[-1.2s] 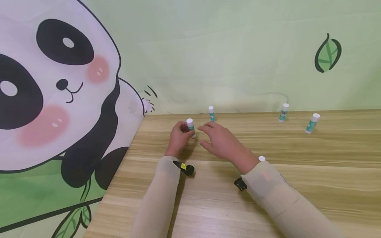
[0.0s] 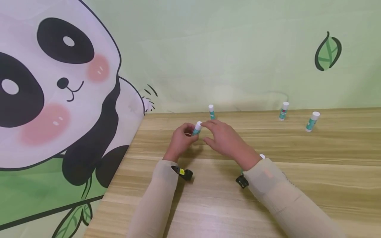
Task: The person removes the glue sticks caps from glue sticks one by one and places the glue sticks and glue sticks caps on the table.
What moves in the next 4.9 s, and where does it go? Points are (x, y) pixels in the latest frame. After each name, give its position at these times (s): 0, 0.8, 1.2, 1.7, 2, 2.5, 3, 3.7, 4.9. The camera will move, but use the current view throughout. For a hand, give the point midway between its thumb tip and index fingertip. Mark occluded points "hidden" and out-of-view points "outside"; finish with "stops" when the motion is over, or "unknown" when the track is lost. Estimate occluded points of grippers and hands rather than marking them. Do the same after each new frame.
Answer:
teal and white glue stick: (196, 131) (202, 136) (202, 137) (204, 138) (205, 138) (206, 138) (213, 137) (226, 140) (228, 144)
white glue stick cap: (199, 125) (206, 132) (208, 132) (209, 133) (211, 134) (213, 133) (220, 133) (234, 137) (238, 142)
left hand: (195, 131) (200, 135) (201, 136) (204, 136) (204, 137) (206, 137) (212, 137) (224, 141) (225, 144)
right hand: (199, 130) (201, 132) (202, 131) (204, 132) (205, 132) (207, 132) (214, 132) (227, 135) (231, 139)

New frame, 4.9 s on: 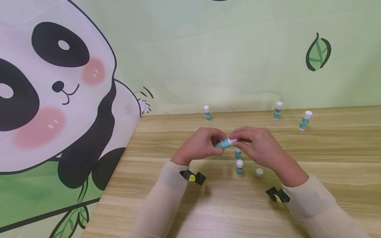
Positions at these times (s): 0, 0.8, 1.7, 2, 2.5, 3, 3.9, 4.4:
teal and white glue stick: (223, 144) (223, 149) (224, 152) (224, 154) (223, 152) stops
white glue stick cap: (232, 141) (233, 145) (235, 146) (235, 148) (241, 142) (245, 141) (256, 143) (260, 144)
right hand: (226, 139) (227, 144) (230, 148) (231, 148) (236, 146) (238, 142) (249, 143) (252, 144)

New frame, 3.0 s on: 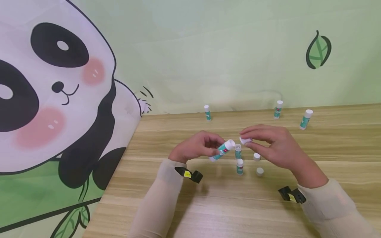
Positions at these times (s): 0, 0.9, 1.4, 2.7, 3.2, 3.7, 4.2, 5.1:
white glue stick cap: (245, 140) (256, 142) (260, 143) (266, 152) (266, 154) stops
right hand: (238, 141) (249, 142) (252, 143) (256, 151) stops

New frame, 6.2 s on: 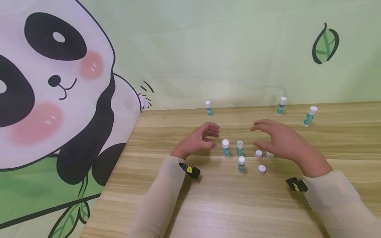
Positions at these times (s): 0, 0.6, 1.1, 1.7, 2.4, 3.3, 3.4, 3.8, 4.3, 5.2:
slim teal and white glue stick: (209, 110) (209, 110) (209, 110) (209, 110) (209, 110) (209, 108) (209, 109) (209, 108) (210, 109) (220, 111)
small white glue stick cap: (208, 104) (208, 104) (208, 104) (208, 104) (208, 104) (208, 102) (207, 103) (208, 102) (211, 103) (223, 106)
left hand: (214, 134) (211, 126) (207, 121) (207, 119) (206, 114) (206, 111) (206, 111) (207, 111) (209, 112) (218, 115)
right hand: (245, 135) (236, 128) (231, 123) (225, 120) (223, 116) (218, 114) (218, 113) (217, 112) (216, 111) (219, 108)

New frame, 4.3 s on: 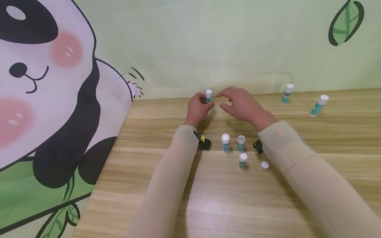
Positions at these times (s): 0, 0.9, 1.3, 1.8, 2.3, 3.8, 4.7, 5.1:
slim teal and white glue stick: (208, 100) (219, 103) (220, 103) (221, 104) (223, 106) (236, 121) (236, 123) (233, 119)
small white glue stick cap: (209, 93) (223, 97) (225, 97) (226, 99) (229, 101) (246, 118) (252, 119) (254, 120)
left hand: (206, 102) (216, 105) (217, 106) (217, 106) (220, 108) (231, 123) (228, 125) (226, 123)
right hand: (214, 102) (218, 99) (219, 97) (220, 98) (224, 102) (240, 118) (245, 121) (248, 122)

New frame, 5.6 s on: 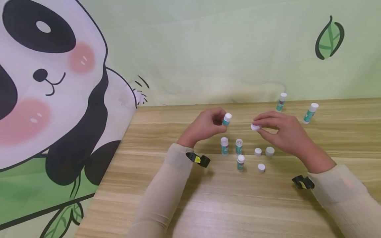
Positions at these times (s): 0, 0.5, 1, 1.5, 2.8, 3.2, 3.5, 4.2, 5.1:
slim teal and white glue stick: (227, 121) (224, 126) (222, 129) (223, 131) stops
small white glue stick cap: (255, 127) (260, 131) (264, 134) (263, 136) (266, 141) (266, 140) (267, 141) hidden (268, 140)
left hand: (222, 124) (220, 127) (219, 129) (219, 131) (220, 133) (220, 133) (220, 133) (220, 131) (227, 120)
right hand: (248, 128) (252, 130) (256, 132) (255, 134) (257, 138) (257, 138) (257, 138) (255, 136) (265, 128)

